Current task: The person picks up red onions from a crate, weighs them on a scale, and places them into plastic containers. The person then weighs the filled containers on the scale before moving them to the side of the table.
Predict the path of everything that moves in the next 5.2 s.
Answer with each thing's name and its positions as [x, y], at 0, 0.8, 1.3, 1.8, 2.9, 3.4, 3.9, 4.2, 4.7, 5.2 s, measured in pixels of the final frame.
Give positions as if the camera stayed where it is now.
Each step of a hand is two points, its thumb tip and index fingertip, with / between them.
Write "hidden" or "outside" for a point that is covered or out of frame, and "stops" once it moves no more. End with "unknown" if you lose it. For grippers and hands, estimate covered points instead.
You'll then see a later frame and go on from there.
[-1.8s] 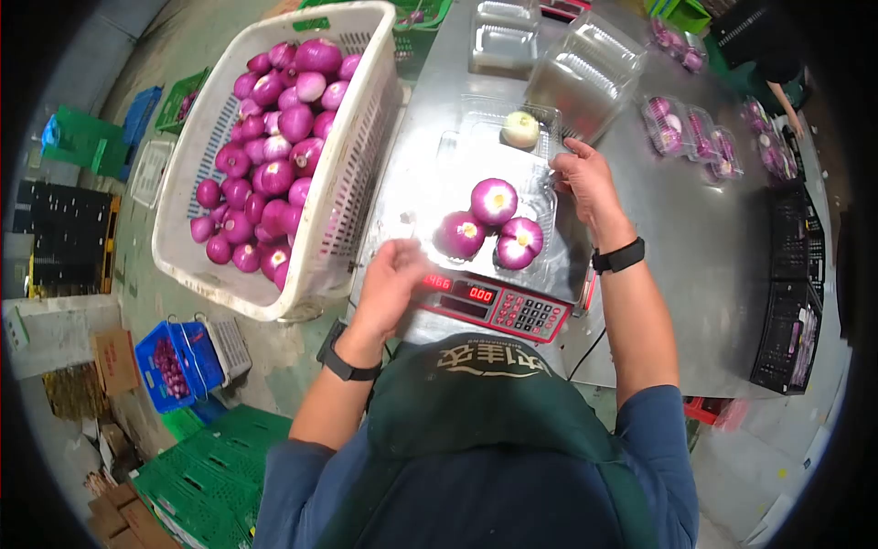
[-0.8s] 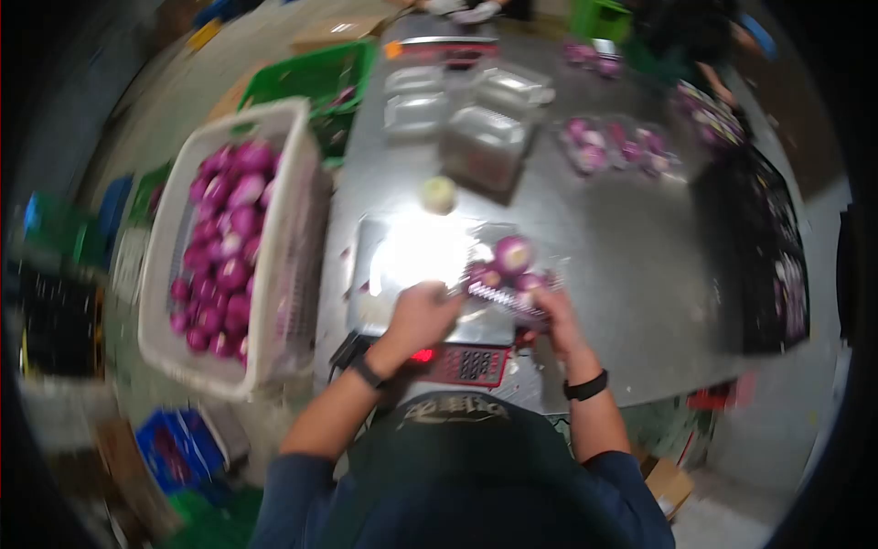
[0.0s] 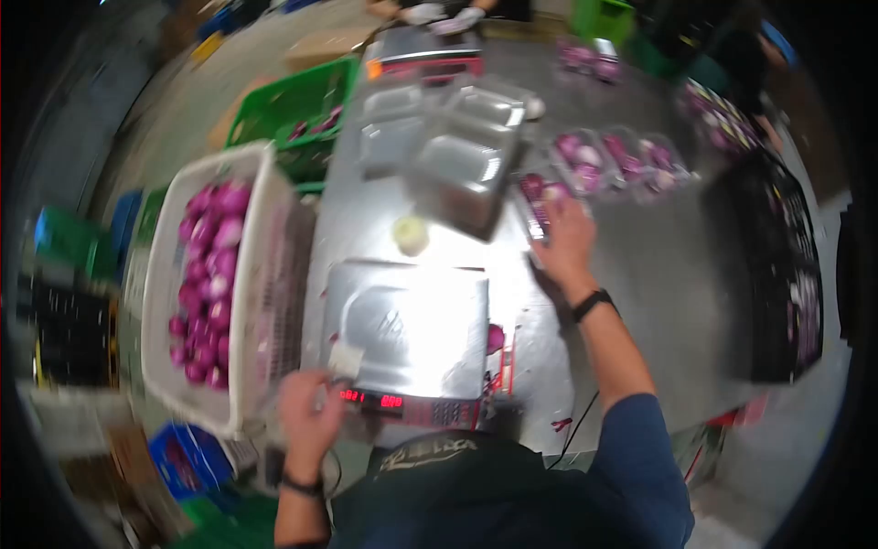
clear clamshell container with three red onions: [545, 203] [593, 129] [602, 136] stops
clear plastic clamshell container: hidden hidden hidden hidden hidden [471, 152] [455, 221] [394, 320] stops
red onion: hidden hidden hidden hidden hidden hidden hidden [190, 321] [260, 350] [347, 349]
left hand: [332, 391]/[326, 379] [221, 380]/[226, 396] [257, 393]/[246, 400] [403, 466]/[406, 446] [209, 423]/[204, 416] [175, 340]/[169, 340] [206, 324]/[190, 313] [180, 315]/[175, 312] [187, 344]/[191, 323] [198, 316]/[194, 297]
right hand: [537, 238]/[549, 203] [592, 141]/[597, 121] [464, 208]/[469, 182] [250, 465]/[269, 444] [406, 219]/[409, 195] [453, 178]/[468, 175] [399, 311]/[401, 304] [329, 397]/[327, 370] [225, 374]/[214, 336] [296, 358]/[319, 325]

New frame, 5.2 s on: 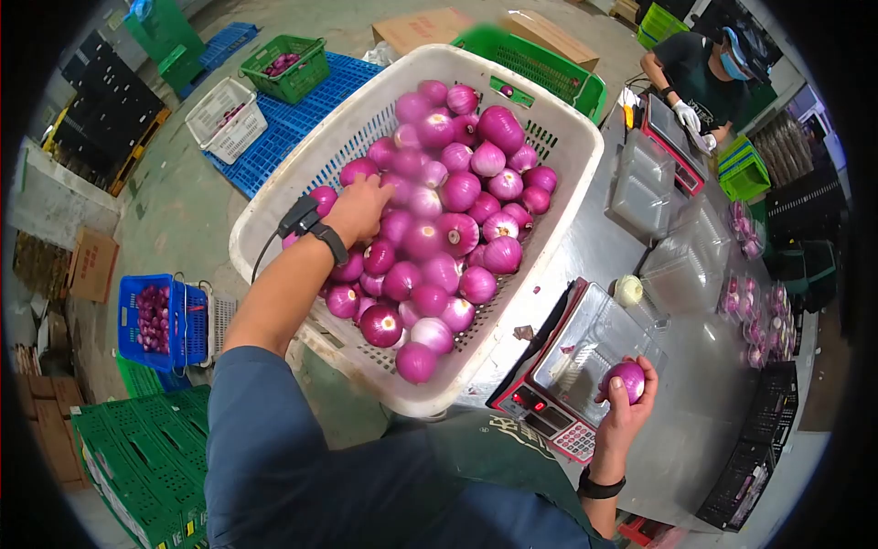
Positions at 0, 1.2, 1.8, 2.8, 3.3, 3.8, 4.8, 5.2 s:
clear plastic clamshell container: [604, 350] [604, 350] [604, 350] [604, 350] [604, 383] [618, 390] [751, 360] [751, 360]
clear plastic clamshell container: hidden hidden hidden hidden hidden hidden [709, 274] [691, 259]
red onion: [626, 382] [649, 402] [631, 394] [606, 396] [606, 396] [630, 404] hidden hidden
red onion: hidden [502, 208] [632, 385] [611, 369] [611, 369] [626, 375] hidden hidden
small red onion: hidden [463, 252] [595, 435] [580, 384] [580, 384] [607, 391] hidden hidden
left hand: [374, 216]/[386, 192] [521, 228]/[527, 212] [651, 425]/[653, 359] [567, 374]/[563, 354] [569, 405]/[568, 394] [593, 397]/[593, 393] [426, 296]/[411, 287] [413, 249]/[402, 226]
right hand: [616, 378]/[640, 358] [641, 413]/[671, 391] [630, 418]/[660, 394] [670, 365]/[666, 360] [638, 425]/[659, 387] [637, 441]/[647, 415] [714, 309]/[720, 296] [688, 278]/[693, 286]

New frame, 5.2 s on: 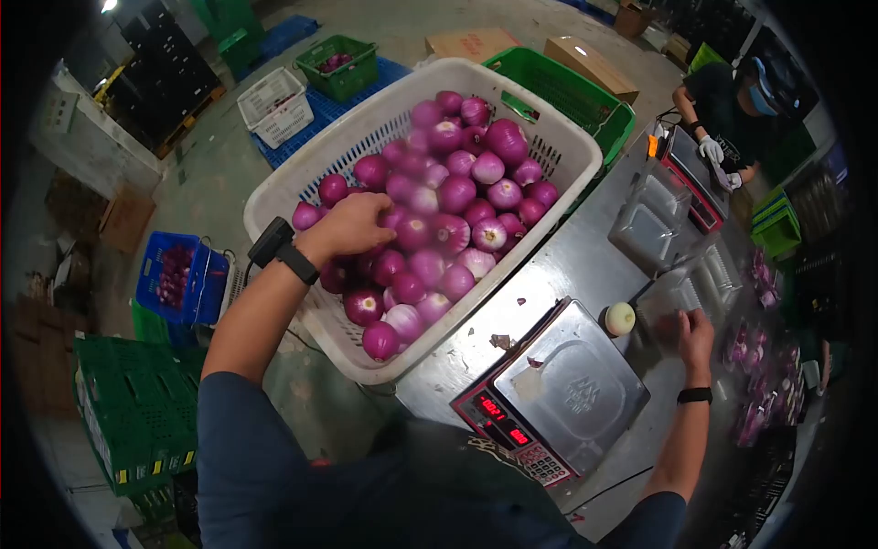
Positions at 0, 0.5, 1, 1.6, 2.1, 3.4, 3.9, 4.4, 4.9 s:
clear plastic clamshell container: [690, 292] [588, 375] [572, 376] [571, 366] [579, 379] stops
small red onion: hidden hidden hidden [473, 288] [530, 305] [608, 409] [600, 404] [575, 396] [579, 400]
large red onion: hidden hidden hidden hidden hidden [532, 368] [546, 385] [547, 376] [551, 379]
left hand: [392, 234]/[387, 213] [468, 239]/[482, 223] [487, 243]/[503, 231] [452, 293]/[472, 272] [461, 222]/[458, 207] [543, 447]/[593, 367] [560, 439]/[601, 389] [573, 409]/[589, 376] [537, 373]/[532, 353]
right hand: [683, 312]/[689, 322] [562, 413]/[580, 407] [538, 404]/[557, 394] [528, 371]/[541, 363] [478, 295]/[531, 256] [601, 432]/[639, 412] [599, 435]/[632, 412] [581, 423]/[605, 400] [639, 391]/[650, 383]

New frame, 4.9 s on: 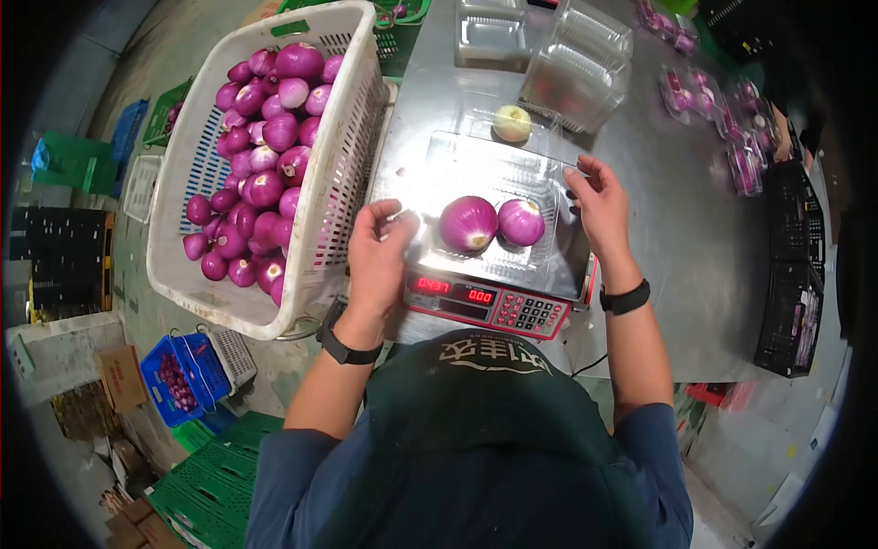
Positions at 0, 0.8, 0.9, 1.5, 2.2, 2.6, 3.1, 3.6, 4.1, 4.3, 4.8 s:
clear plastic clamshell container: [497, 213] [499, 225] [515, 226] [603, 236] [725, 155] stops
clear plastic clamshell container: hidden hidden hidden hidden [590, 55] [568, 58] [495, 174] [494, 207] stops
small red onion: [520, 222] [520, 222] [535, 231] [621, 252] hidden hidden hidden hidden hidden hidden hidden
large red onion: [468, 225] [468, 225] [494, 219] [598, 228] hidden hidden hidden hidden hidden hidden hidden
red onion: hidden hidden hidden hidden hidden hidden [273, 133] [257, 122] [395, 160] [432, 171] [507, 203]
red onion: hidden hidden hidden hidden hidden hidden hidden hidden hidden [265, 192] [247, 222]
left hand: [412, 220]/[401, 206] [443, 251]/[439, 249] [461, 252]/[459, 240] [556, 258]/[551, 238] [233, 254]/[224, 238] [158, 226]/[153, 222] [284, 137]/[261, 123] [240, 108]/[263, 117] [255, 194]/[255, 170] [268, 206]/[265, 172] [207, 228]/[247, 176]
right hand: [565, 173]/[578, 161] [550, 280]/[559, 248] [563, 285]/[572, 257] [659, 262]/[642, 251] [612, 90]/[620, 77] [572, 81]/[587, 85] [505, 219]/[514, 210] [366, 199]/[383, 133] [411, 127]/[371, 145] [459, 146]/[413, 147] [504, 232]/[511, 169]

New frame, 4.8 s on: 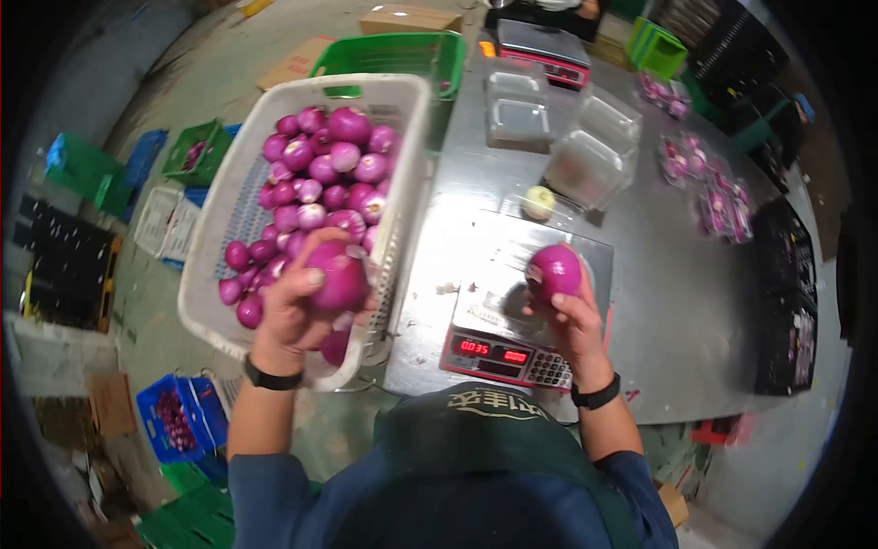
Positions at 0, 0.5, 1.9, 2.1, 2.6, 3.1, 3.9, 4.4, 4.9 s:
clear plastic clamshell container: [528, 279] [528, 279] [514, 285] [509, 298] [570, 300] [669, 252] [700, 213] stops
clear plastic clamshell container: hidden hidden hidden hidden hidden hidden [592, 147] [591, 151] [531, 266]
red onion: [554, 274] [572, 287] [541, 309] [541, 309] [617, 317] [695, 264] hidden hidden hidden
red onion: [336, 277] [494, 308] [483, 302] [483, 302] [568, 301] [685, 239] hidden hidden hidden
red onion: hidden hidden hidden hidden hidden hidden hidden [283, 277] [265, 226]
left hand: [316, 278]/[348, 235] [522, 344]/[501, 274] [468, 328]/[464, 317] [464, 326]/[461, 324] [546, 315]/[542, 312] [553, 312]/[548, 301] [225, 301]/[214, 295] [280, 310]/[264, 281] [262, 230]/[272, 215]
right hand: [557, 297]/[556, 247] [563, 316]/[588, 260] [576, 283]/[585, 244] [572, 356]/[578, 296] [625, 339]/[627, 321] [704, 262]/[689, 263] [593, 164]/[600, 166] [571, 220]/[593, 220] [457, 309]/[470, 253]

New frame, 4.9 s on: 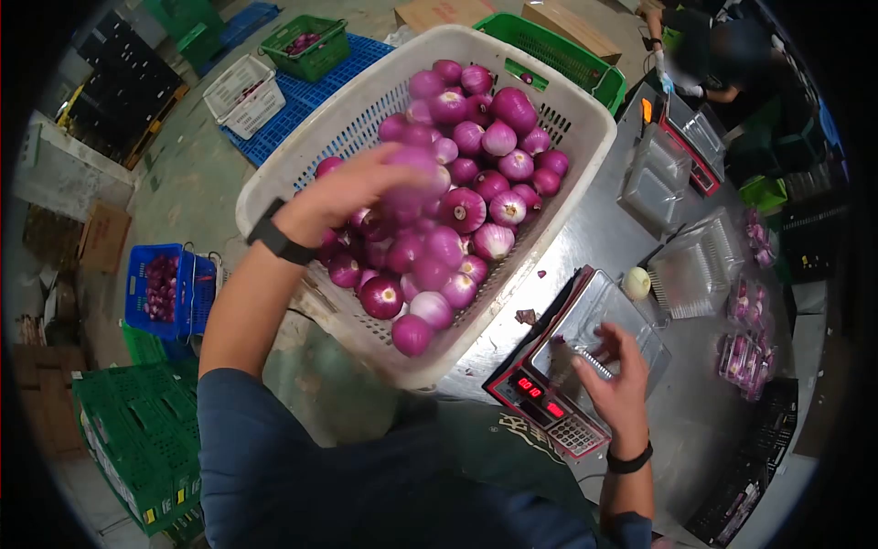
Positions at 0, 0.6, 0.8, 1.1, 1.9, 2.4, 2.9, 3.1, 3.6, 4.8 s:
clear plastic clamshell container: [615, 343] [600, 352] [600, 352] [600, 352] [600, 352] [600, 352] [599, 366] [594, 396] [631, 398] [736, 370]
red onion: [412, 174] [634, 362] [641, 378] [645, 384] [641, 391] [619, 395] [617, 399] [617, 399] [654, 411] hidden
large red onion: hidden hidden hidden [448, 248] [585, 400] [582, 380] [576, 378] [576, 378] [621, 391] hidden
left hand: [424, 186]/[430, 169] [470, 231]/[458, 193] [474, 262]/[444, 214] [466, 271]/[434, 228] [596, 448]/[624, 369] [589, 399]/[607, 357] [560, 413]/[558, 395] [552, 403]/[553, 395] [606, 401]/[611, 381] [462, 474]/[464, 465]
right hand: [569, 368]/[604, 324] [632, 363]/[649, 336] [639, 378]/[657, 356] [646, 386]/[664, 364] [630, 408]/[669, 381] [623, 408]/[655, 387] [650, 377]/[666, 351] [615, 455]/[646, 411] [643, 444]/[650, 426] [565, 486]/[560, 483]

